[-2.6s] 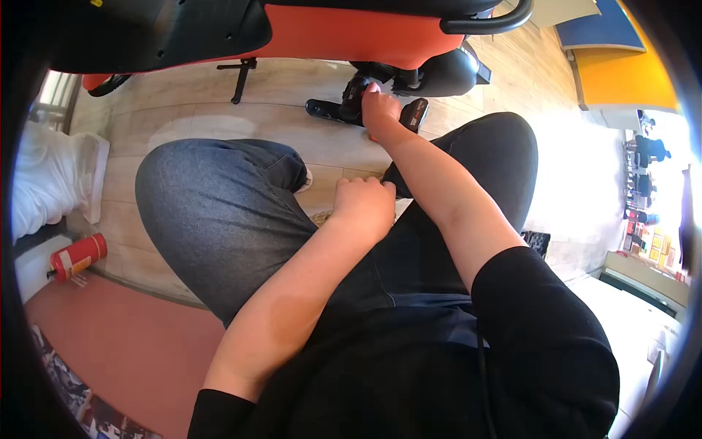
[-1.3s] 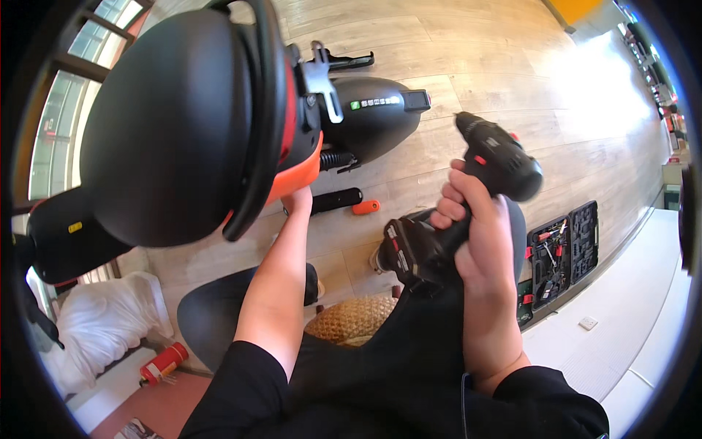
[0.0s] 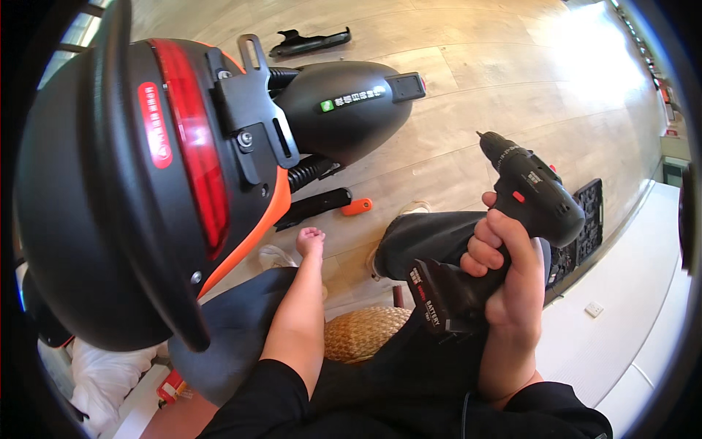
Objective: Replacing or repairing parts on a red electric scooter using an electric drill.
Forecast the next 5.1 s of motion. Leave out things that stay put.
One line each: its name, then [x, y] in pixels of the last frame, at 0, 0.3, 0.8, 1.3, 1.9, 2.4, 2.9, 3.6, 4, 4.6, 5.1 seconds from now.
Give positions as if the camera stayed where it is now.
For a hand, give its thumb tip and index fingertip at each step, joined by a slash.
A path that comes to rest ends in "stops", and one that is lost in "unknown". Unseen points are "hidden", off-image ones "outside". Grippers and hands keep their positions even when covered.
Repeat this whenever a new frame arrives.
black cordless drill: [505, 230] [510, 236] [414, 232] [339, 281] [336, 281] [335, 285] [330, 285] [334, 282] [335, 284] [333, 286] [332, 277]
black rear fender: [346, 110] [346, 110] [346, 110] [346, 110] [346, 110] [347, 110] [354, 104] [378, 100] [404, 87] [489, 49] [452, 79]
left hand: [321, 235]/[314, 229] [321, 234]/[315, 228] [373, 247]/[374, 227] [357, 293]/[349, 260] [352, 283]/[347, 271] [350, 287]/[346, 274] [348, 286]/[343, 272] [350, 286]/[347, 274] [351, 287]/[349, 275] [349, 289]/[346, 276] [350, 285]/[345, 269]
right hand: [497, 209]/[488, 193] [498, 215]/[490, 197] [388, 252]/[419, 216] [341, 326]/[367, 259] [412, 98]/[397, 41] [409, 102]/[403, 79] [420, 95]/[409, 70] [454, 94]/[440, 68] [488, 102]/[478, 72] [532, 116]/[537, 96] [480, 119]/[496, 108]

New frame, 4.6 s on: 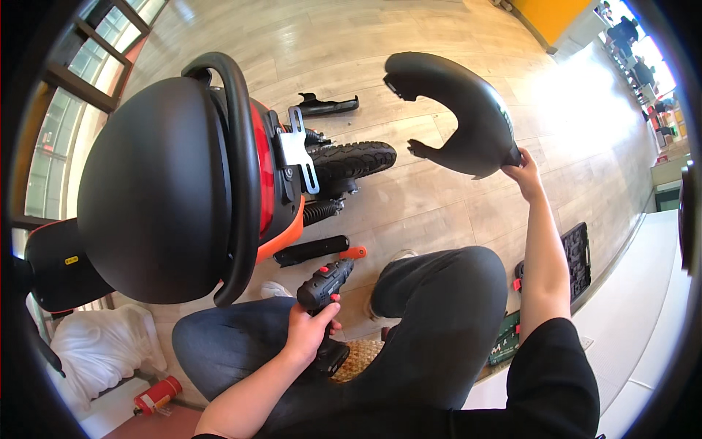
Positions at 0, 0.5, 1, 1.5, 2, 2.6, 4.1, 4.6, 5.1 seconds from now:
black cordless drill: [325, 304] [325, 296] [319, 296] [359, 270] [389, 282] [443, 155] [450, 167] [444, 172] [434, 172]
black rear fender: [466, 113] [440, 142] [425, 140] [419, 111] stops
left hand: [338, 306]/[336, 297] [339, 303]/[336, 291] [334, 303]/[329, 293] [367, 295]/[336, 253] [391, 315]/[358, 268] [356, 236]/[351, 205] [363, 287]/[352, 284] [367, 301]/[367, 279] [366, 305]/[368, 281]
right hand: [504, 168]/[510, 150] [462, 176]/[477, 166] [446, 178]/[462, 165] [435, 280]/[449, 252] [362, 309]/[374, 264] [424, 139]/[428, 142] [438, 144]/[441, 150] [429, 152]/[435, 155] [417, 155]/[423, 160]

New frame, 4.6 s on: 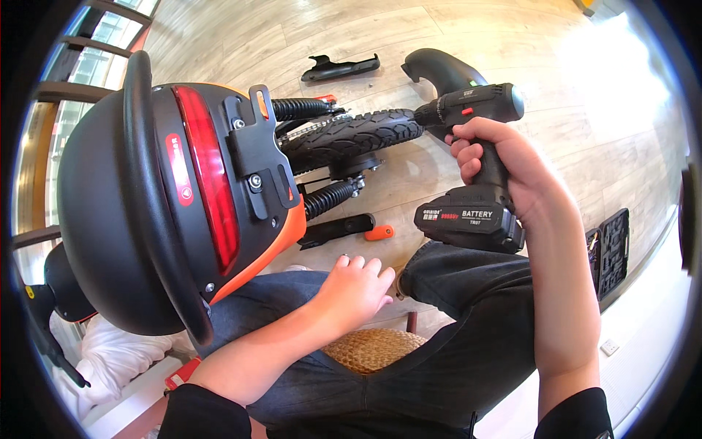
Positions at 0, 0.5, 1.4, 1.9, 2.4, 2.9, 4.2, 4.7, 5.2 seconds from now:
black cordless drill: [480, 156] [468, 154] [474, 152] [465, 159] [468, 153] [467, 154] [429, 224] [388, 231] [382, 232]
left hand: [385, 300]/[386, 275] [384, 304]/[388, 276] [366, 279]/[363, 241] [367, 273]/[362, 238] [370, 276]/[365, 240] [373, 276]/[367, 241] [176, 206]/[121, 135] [163, 190]/[140, 143] [168, 192]/[142, 145]
right hand: [460, 127]/[468, 132] [445, 131]/[452, 137] [456, 124]/[462, 128] [438, 145]/[449, 151] [444, 137]/[454, 143] [444, 133]/[454, 142] [455, 262]/[438, 236] [426, 261]/[401, 229] [422, 259]/[395, 225]

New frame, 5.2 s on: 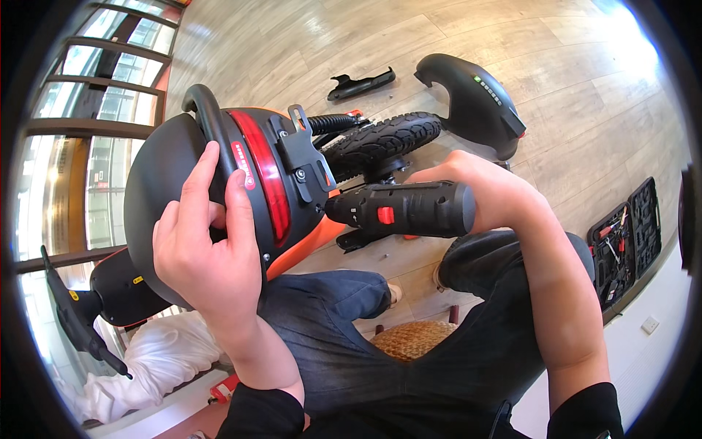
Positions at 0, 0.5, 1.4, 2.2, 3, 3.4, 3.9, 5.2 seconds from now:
black cordless drill: [404, 211] [404, 201] [405, 203] [404, 199] [385, 263] [410, 280] [372, 304] [390, 307]
right hand: [441, 231]/[414, 203] [436, 228]/[416, 201] [432, 227]/[413, 205] [430, 222]/[420, 203] [410, 293]/[401, 262] [387, 308]/[374, 278] [378, 333]/[372, 307] [377, 329]/[377, 316]

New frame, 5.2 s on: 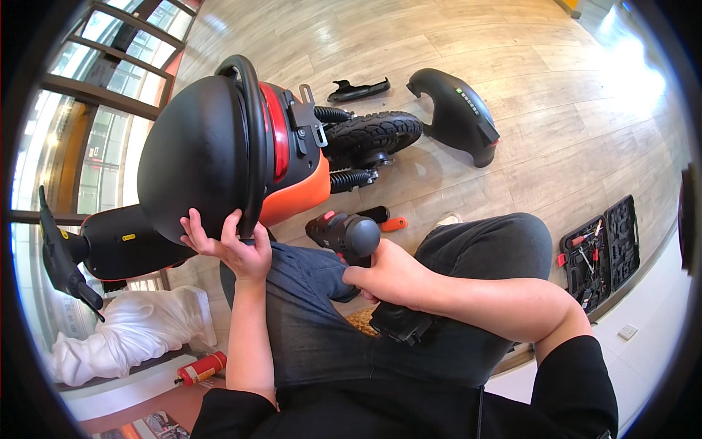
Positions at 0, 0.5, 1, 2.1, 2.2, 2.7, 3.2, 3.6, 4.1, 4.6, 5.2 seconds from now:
black cordless drill: [361, 259] [362, 257] [362, 259] [555, 199] [623, 208] [551, 244] [537, 246] [535, 252] hidden hidden hidden
left hand: [248, 217]/[232, 211] [248, 217]/[232, 210] [250, 217]/[233, 211] [244, 215]/[226, 209] [245, 213]/[229, 206] [233, 216]/[216, 212] [241, 216]/[216, 215] [251, 214]/[224, 211] [254, 220]/[233, 212] [249, 219]/[237, 210] [228, 257]/[212, 241]
right hand: [348, 275]/[349, 270] [348, 274]/[350, 268] [350, 277]/[352, 272] [552, 233]/[519, 185] [619, 214]/[596, 156] [538, 236]/[550, 231] [527, 236]/[529, 242] [519, 245]/[536, 248] [530, 212]/[512, 205] [508, 241]/[525, 213] [473, 142]/[483, 131]

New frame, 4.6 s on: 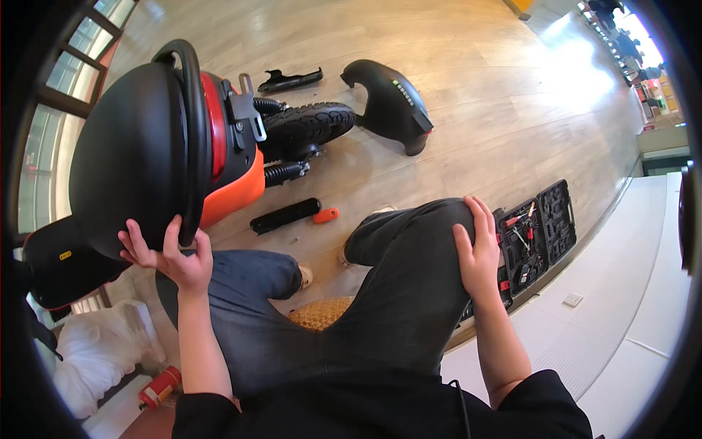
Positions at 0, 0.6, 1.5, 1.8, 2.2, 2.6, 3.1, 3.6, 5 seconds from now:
black rear fender: [389, 104] [389, 104] [396, 103] [398, 104] [431, 99] [403, 118] [369, 105] [330, 115] [318, 127]
left hand: [188, 222]/[176, 214] [170, 266]/[152, 251] [189, 315]/[161, 294] [193, 312]/[161, 293] [199, 303]/[164, 288] [198, 302]/[161, 290] [197, 302]/[162, 291] [192, 305]/[161, 291] [190, 306]/[160, 292]
right hand: [453, 229]/[468, 202] [414, 134]/[423, 123] [422, 140]/[431, 135] [431, 127]/[437, 123] [483, 134]/[483, 123] [477, 132]/[468, 109] [443, 120]/[436, 98] [389, 110]/[377, 88] [367, 119]/[361, 98]

